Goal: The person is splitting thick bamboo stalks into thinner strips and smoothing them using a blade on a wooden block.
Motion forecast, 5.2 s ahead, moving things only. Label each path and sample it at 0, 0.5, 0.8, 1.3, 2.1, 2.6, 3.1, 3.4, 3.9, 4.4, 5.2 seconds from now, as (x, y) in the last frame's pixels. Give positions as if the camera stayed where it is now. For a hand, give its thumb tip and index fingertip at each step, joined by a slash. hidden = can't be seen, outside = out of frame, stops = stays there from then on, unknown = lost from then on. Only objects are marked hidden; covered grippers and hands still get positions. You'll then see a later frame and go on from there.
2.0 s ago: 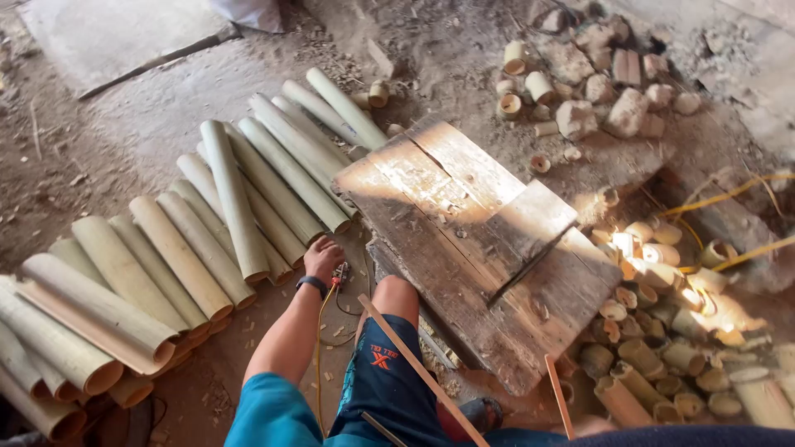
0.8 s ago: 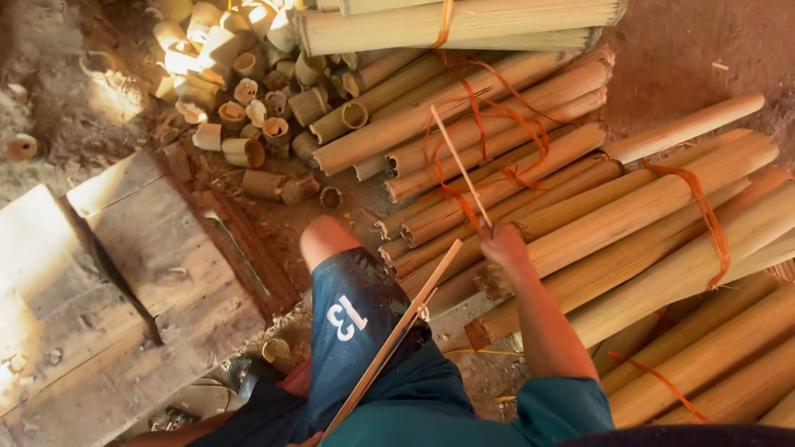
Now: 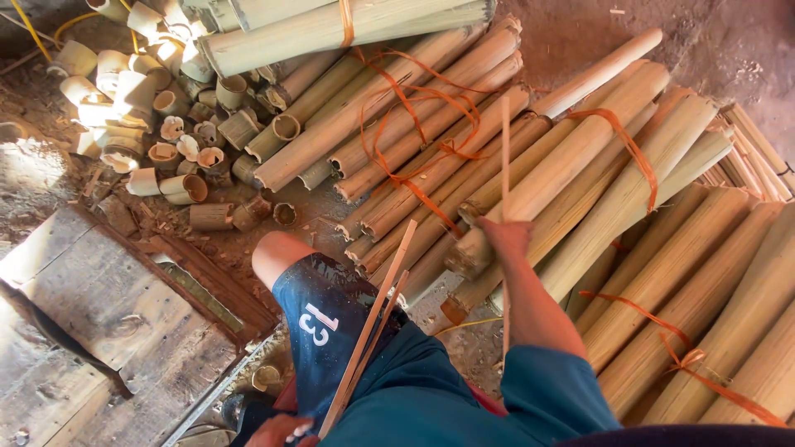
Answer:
thick tan bamboo tube: (565, 163) (581, 202) (554, 195) (406, 313) (253, 357) (254, 336) (262, 326) (260, 261) (258, 248) (249, 250) (250, 239)
thin bamboo measuring strip: (506, 217) (483, 210) (468, 205) (441, 195) (363, 387) stops
long flat bamboo strip: (369, 327) (369, 327) (369, 327) (369, 327) (287, 324) (302, 285) (284, 284) (270, 230) (263, 217) (249, 220) hidden
left hand: (314, 437)/(305, 420) (496, 337)/(461, 278) (502, 320)/(485, 298) (301, 437)/(290, 362) outside outside (191, 432)/(143, 442) (220, 336)/(170, 323) (215, 323)/(159, 304) (221, 331)/(136, 325) (222, 325)/(166, 297)
right hand: (480, 222)/(528, 229) (537, 270)/(533, 271) (508, 261)/(500, 262) (461, 265)/(450, 279) (265, 365)/(242, 357) (280, 348)/(244, 336) (306, 313)/(254, 286) (282, 284)/(235, 246) (278, 276)/(243, 226) (286, 263)/(252, 210) (282, 262)/(256, 206)

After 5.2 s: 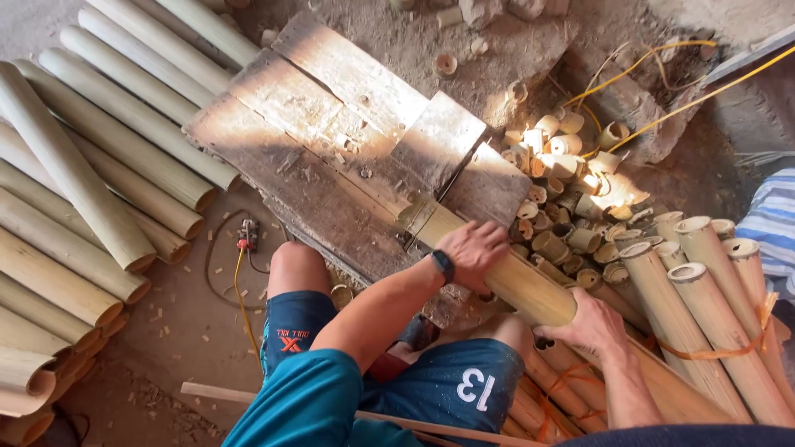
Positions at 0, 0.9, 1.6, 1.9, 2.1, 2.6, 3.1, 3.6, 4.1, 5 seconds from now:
thick tan bamboo tube: (559, 310) (536, 352) (547, 348) (552, 354) (555, 359) (552, 364) (698, 358) (527, 312) (554, 325) (559, 313)
long flat bamboo strip: hidden (545, 344) (559, 347) (558, 356) (560, 361) (556, 367) (549, 335) (542, 306) (567, 315) (573, 310)
left hand: (487, 298)/(503, 250) (423, 175)/(411, 160) (434, 248)/(431, 229) (433, 257)/(421, 231) (434, 256)/(427, 246) (424, 263)/(417, 261) (508, 270)/(493, 227) (519, 283)/(516, 252) (487, 303)/(484, 289) (481, 290)/(512, 242)
right hand: (541, 338)/(570, 301) (525, 376)/(549, 334) (517, 345)/(544, 317) (534, 336)/(542, 313) (530, 339)/(541, 316) (530, 349)/(497, 333) (698, 365)/(731, 361) (555, 382)/(553, 325) (524, 334)/(550, 287) (536, 331)/(559, 278)

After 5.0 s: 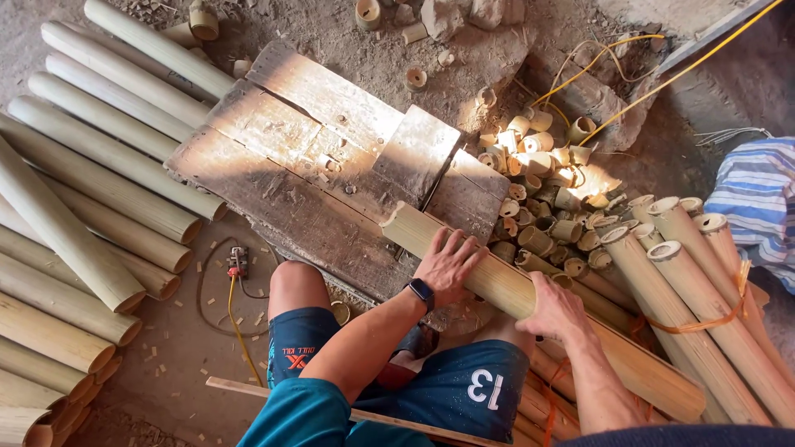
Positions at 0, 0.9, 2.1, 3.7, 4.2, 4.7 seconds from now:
thick tan bamboo tube: (540, 308) (540, 306) (469, 303) (94, 265) (56, 136) (174, 132)
long flat bamboo strip: (553, 304) hidden hidden hidden hidden (570, 397)
left hand: (464, 294)/(488, 245) (474, 303)/(486, 259) (405, 268)/(364, 247) (179, 307)/(171, 321) (206, 212)/(162, 190) (301, 257)/(292, 240)
right hand: (521, 328)/(537, 274) (531, 332)/(552, 287) (511, 357)/(527, 310) unknown

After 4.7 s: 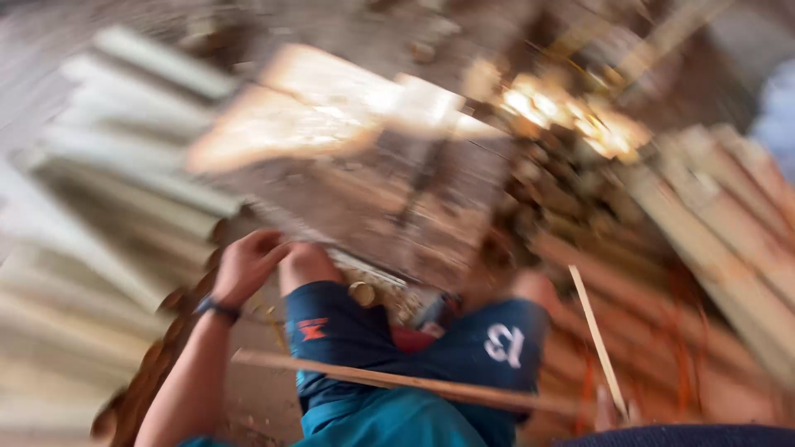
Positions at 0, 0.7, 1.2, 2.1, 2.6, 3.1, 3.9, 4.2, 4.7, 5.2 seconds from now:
slimmer yellowish bamboo tube: hidden outside outside outside (529, 313) (457, 304) (469, 314) (470, 322) (480, 325) (500, 329)
thin bamboo measuring strip: (416, 382) (416, 382) (416, 382) (416, 382) (416, 371) (395, 390) (444, 393) stops
short narrow bamboo strip: hidden hidden hidden hidden (480, 429) (427, 418) (441, 428) stops
long flat bamboo strip: (599, 341) outside outside outside (502, 431) (428, 411) (471, 389) (486, 335) (488, 327) (503, 330)
left hand: (286, 247)/(278, 234) (326, 369)/(332, 367) unknown
right hand: (616, 402)/(625, 411) outside outside outside (476, 429)/(476, 411) (441, 421)/(441, 402) (482, 393)/(478, 386) (508, 347)/(508, 331) (497, 333)/(494, 319) (498, 329)/(494, 313)

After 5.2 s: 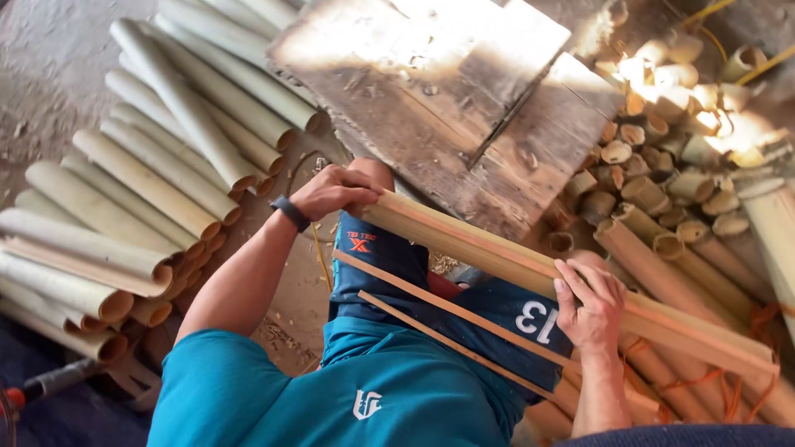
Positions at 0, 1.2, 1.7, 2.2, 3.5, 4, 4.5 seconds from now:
slimmer yellowish bamboo tube: (559, 282) (593, 282) (632, 288) (621, 275) (625, 263) (632, 268) (609, 310)
long flat bamboo strip: (565, 278) (604, 267) (648, 278) (635, 263) hidden hidden (619, 297)
left hand: (367, 200)/(375, 198) (449, 187)/(456, 150) (517, 229)/(546, 191) (526, 231)/(545, 183) (538, 231)/(561, 179) (546, 238)/(570, 183) (437, 103)/(427, 90)
right hand: (558, 278)/(560, 261) (573, 303)/(604, 267) (608, 306)/(652, 270) (614, 307)/(655, 268) (609, 295)/(650, 278) (613, 300)/(643, 281) (597, 335)/(630, 302)

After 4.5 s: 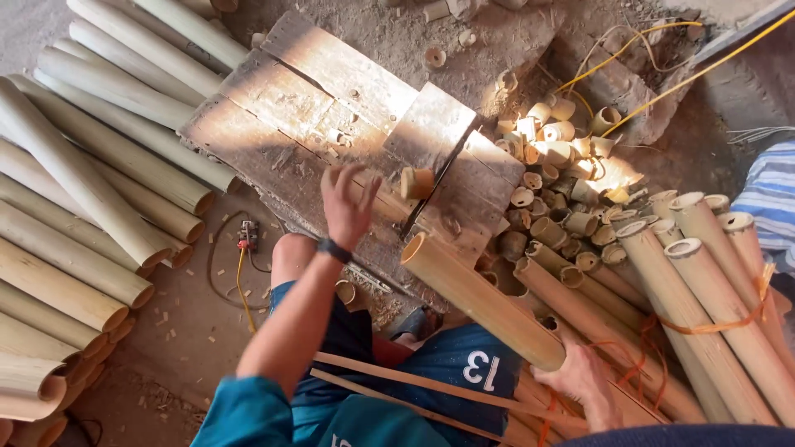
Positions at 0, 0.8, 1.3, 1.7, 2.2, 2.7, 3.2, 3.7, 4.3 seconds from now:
slimmer yellowish bamboo tube: (540, 348) (531, 367) (503, 308) (490, 308) (495, 314) (777, 352) (521, 300) (539, 305) (549, 303)
long flat bamboo strip: (547, 335) (537, 355) (512, 297) (495, 305) (500, 319) (516, 307) (533, 294) (552, 296) (562, 296)
short orange bamboo end offcut: (417, 183) (474, 174) hidden hidden hidden hidden hidden hidden hidden
left hand: (381, 183)/(369, 170) (420, 173)/(421, 156) (379, 227)/(365, 193) (342, 228)/(330, 217) (356, 239)/(345, 232) (497, 261)/(487, 216) (493, 237)/(492, 226) (484, 286)/(483, 271) (470, 273)/(491, 234)
right hand: (535, 373)/(555, 338) (522, 390)/(537, 351) (488, 327)/(517, 296) (488, 309)/(492, 290) (524, 328)/(504, 314) (781, 363)/outside (537, 355)/(545, 307) (528, 326)/(553, 294) (535, 324)/(556, 283)

